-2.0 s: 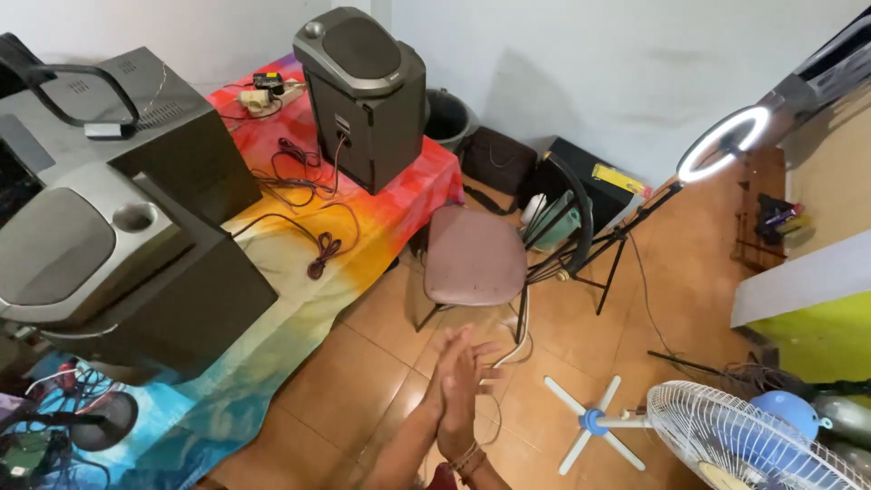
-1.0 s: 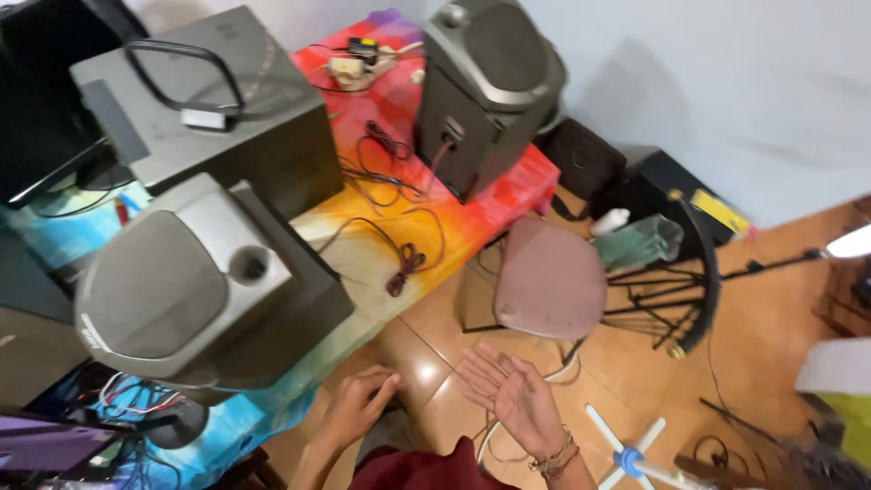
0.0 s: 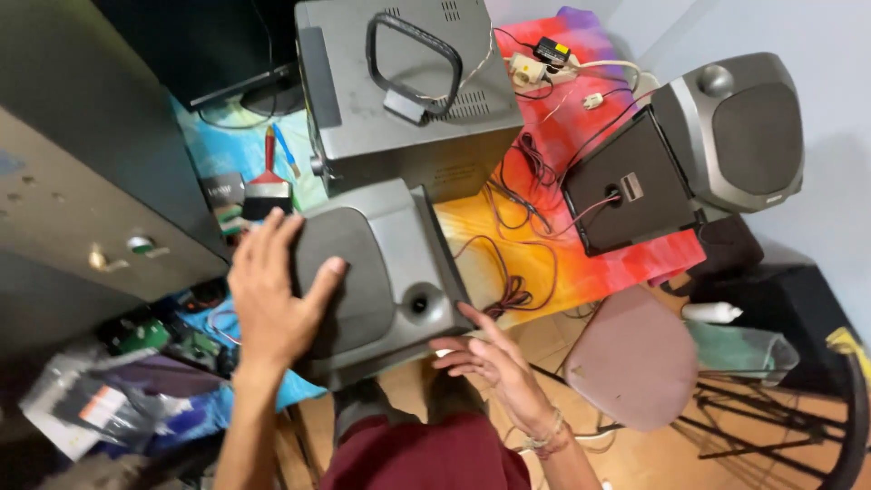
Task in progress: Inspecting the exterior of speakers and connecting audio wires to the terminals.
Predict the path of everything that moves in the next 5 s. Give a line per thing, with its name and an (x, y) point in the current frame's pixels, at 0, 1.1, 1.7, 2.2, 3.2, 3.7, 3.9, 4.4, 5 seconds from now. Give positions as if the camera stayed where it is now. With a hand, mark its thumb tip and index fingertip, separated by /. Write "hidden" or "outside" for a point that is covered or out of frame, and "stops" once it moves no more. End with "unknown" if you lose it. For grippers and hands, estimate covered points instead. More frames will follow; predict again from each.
small grey Sony speaker: (361, 279) (381, 295) (415, 286) (465, 265) (487, 271) (650, 341) (632, 358) (586, 358) (536, 307)
large dark grey speaker cabinet: (429, 279) (430, 272) (430, 286) (423, 267) (428, 317) stops
left hand: (337, 265)/(296, 220) (308, 234)/(303, 231) (336, 254)/(321, 238) (406, 263)/(379, 238) (488, 275)/(448, 192) outside/(740, 428) (639, 484)/(730, 450) (549, 306)/(561, 242) (459, 263)/(464, 251)
right hand: (478, 345)/(460, 308) (477, 330)/(485, 309) (527, 301)/(501, 281) (580, 247)/(553, 240) (566, 261)/(590, 248) (644, 309)/(622, 306) (654, 317)/(640, 329) (661, 326)/(651, 359) (676, 385)/(641, 324)

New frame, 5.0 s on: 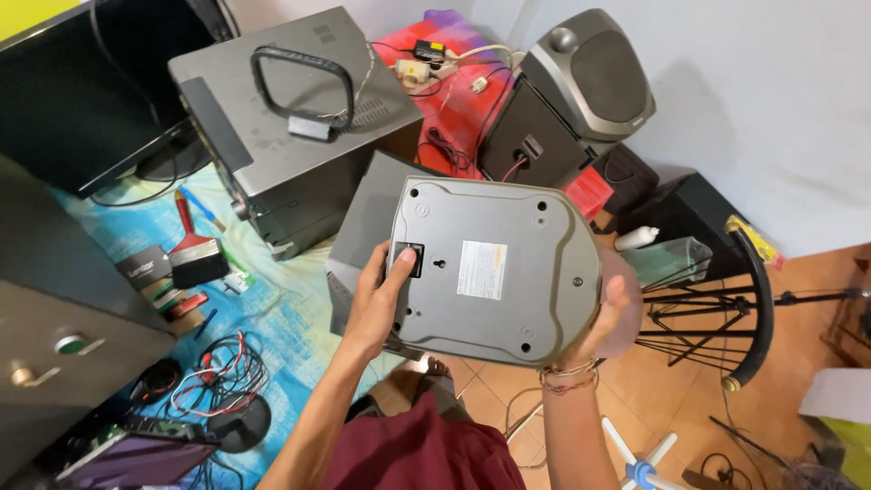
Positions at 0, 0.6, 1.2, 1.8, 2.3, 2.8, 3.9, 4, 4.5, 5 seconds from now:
small grey Sony speaker: (493, 269) (434, 288) (444, 270) (405, 258) (417, 252) (433, 246) (424, 247) (424, 247) (416, 254) (406, 251)
large dark grey speaker cabinet: (367, 231) (367, 231) (367, 231) (367, 231) (367, 231) (367, 231) (367, 231) (382, 234) (428, 243) (405, 252)
left hand: (409, 252)/(411, 242) (353, 286)/(350, 274) (340, 276)/(335, 238) (358, 252)/(379, 235) (362, 274)/(342, 240) (392, 269)/(363, 228) (329, 378)/(340, 363) (298, 300)/(300, 289) (357, 192)/(364, 161) (337, 214)/(336, 178)
right hand: (626, 289)/(582, 250) (545, 274)/(518, 260) (525, 314)/(530, 230) (394, 360)/(344, 305) (392, 329)/(348, 299) (407, 318)/(402, 311) (542, 256)/(534, 231) (530, 243)/(523, 217) (504, 259)/(492, 239) (494, 213)/(474, 204)

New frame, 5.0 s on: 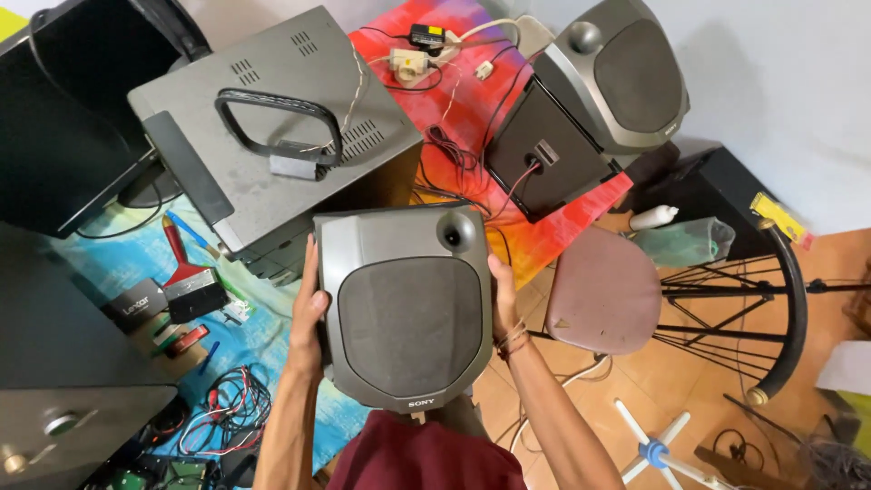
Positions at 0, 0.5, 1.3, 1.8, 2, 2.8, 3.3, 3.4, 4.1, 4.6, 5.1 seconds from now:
small grey Sony speaker: (406, 306) (400, 316) (406, 304) (416, 301) (414, 299) (414, 301) (411, 303) (413, 301) (414, 300) (424, 299) (571, 252)
large dark grey speaker cabinet: (406, 340) (401, 351) (395, 405) stops
left hand: (327, 292)/(323, 238) (335, 299)/(309, 251) (368, 272)/(312, 229) (374, 265)/(329, 230) (372, 265)/(329, 229) (369, 264)/(329, 226) (367, 263)/(326, 225) (366, 263)/(325, 225) (367, 261)/(328, 223) (376, 263)/(335, 225) (557, 207)/(530, 156)
right hand: (499, 253)/(477, 238) (474, 251)/(461, 230) (470, 264)/(468, 226) (485, 260)/(478, 234) (484, 260)/(475, 236) (488, 266)/(472, 249) (486, 266)/(472, 249) (486, 266)/(473, 249) (483, 267)/(471, 250) (486, 269)/(481, 246) (629, 260)/(619, 232)

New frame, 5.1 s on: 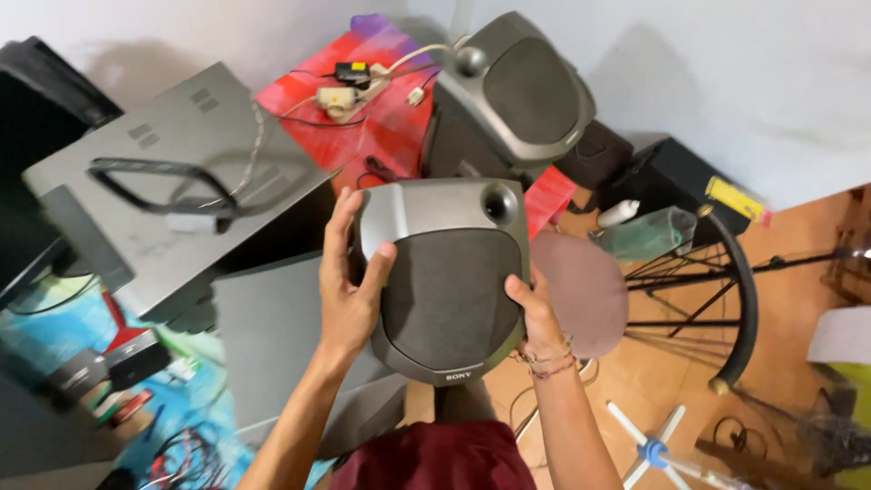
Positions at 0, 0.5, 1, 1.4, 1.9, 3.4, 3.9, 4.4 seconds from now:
small grey Sony speaker: (442, 279) (592, 229) (609, 181) (611, 153) (577, 135) (530, 104) stops
small grey Sony speaker: (517, 90) (494, 99) (491, 111) (470, 125) (373, 93) (398, 252) (317, 277) (289, 331)
left hand: (394, 242)/(361, 193) (529, 104)/(481, 123) (506, 107)/(483, 124) (478, 84)/(446, 105) (356, 57)/(351, 72) (339, 247)/(358, 248) (324, 314)/(224, 242) (258, 420)/(273, 362)
right hand: (509, 279)/(508, 250) (663, 223)/(636, 212) (680, 179)/(653, 178) (680, 152)/(652, 151) (635, 118)/(618, 119) (545, 190)/(511, 147) (397, 313)/(397, 222) (397, 308)/(344, 305)

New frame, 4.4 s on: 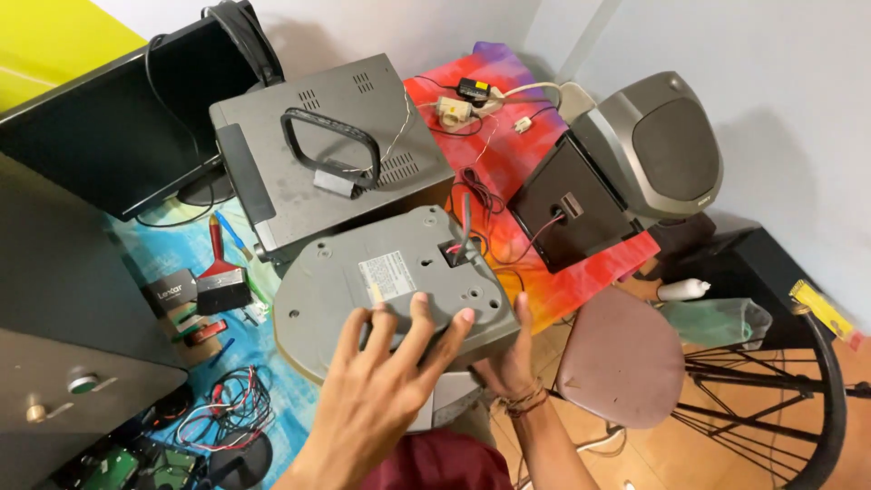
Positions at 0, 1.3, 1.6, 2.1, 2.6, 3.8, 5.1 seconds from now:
small grey Sony speaker: (395, 299) (407, 305) stops
short red and black audio wire: (464, 225) (481, 231) (484, 225) (487, 226) (491, 225) (494, 223) (497, 228)
left hand: (424, 356)/(462, 303) (470, 285)/(463, 237) (462, 271)/(465, 253) (460, 264)/(459, 263) (461, 257)/(452, 259) (461, 253)/(462, 252) (467, 259)/(454, 255)
right hand: (526, 296)/(471, 283) (470, 262)/(468, 243) (465, 254)/(464, 242) (467, 258)/(467, 240) (467, 256)/(471, 242) (467, 252)/(471, 237) (464, 249)/(472, 232)

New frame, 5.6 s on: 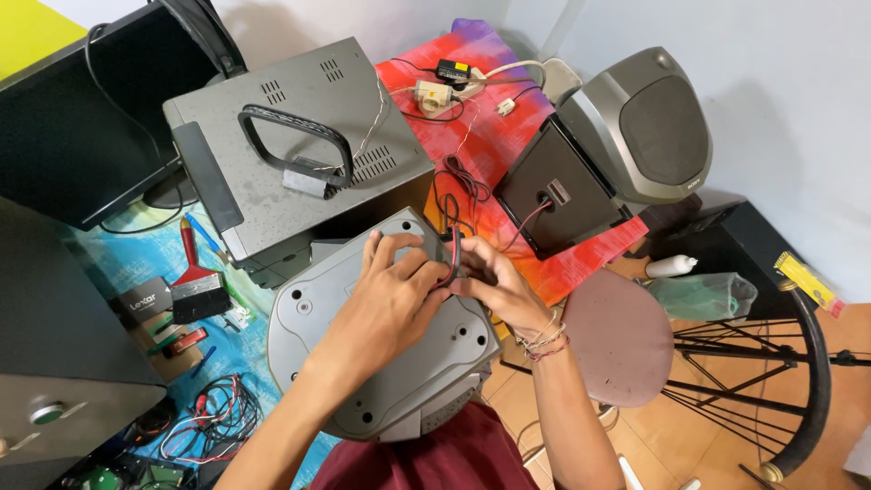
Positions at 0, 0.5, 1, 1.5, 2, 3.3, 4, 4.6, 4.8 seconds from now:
small grey Sony speaker: (381, 329) (383, 330) (380, 329) (378, 335) (382, 329) (401, 337) (394, 341) (394, 340) (407, 337)
short red and black audio wire: (453, 255) (444, 252) (438, 250) (480, 282) (501, 281) (532, 256) (504, 237) (495, 241) (526, 231)
left hand: (442, 291)/(441, 279) (445, 282)/(436, 275) (439, 280)/(438, 267) (467, 308)/(469, 285) (377, 291)/(348, 233) (328, 284)/(374, 265) (345, 359)/(336, 300) (370, 342)/(303, 275) (417, 304)/(376, 237)
right hand: (446, 284)/(443, 253) (449, 282)/(447, 250) (450, 287)/(452, 245) (472, 279)/(468, 261) (482, 292)/(486, 306) (486, 261)/(501, 263) (437, 266)/(486, 256) (470, 250)/(473, 252) (511, 235)/(483, 237)

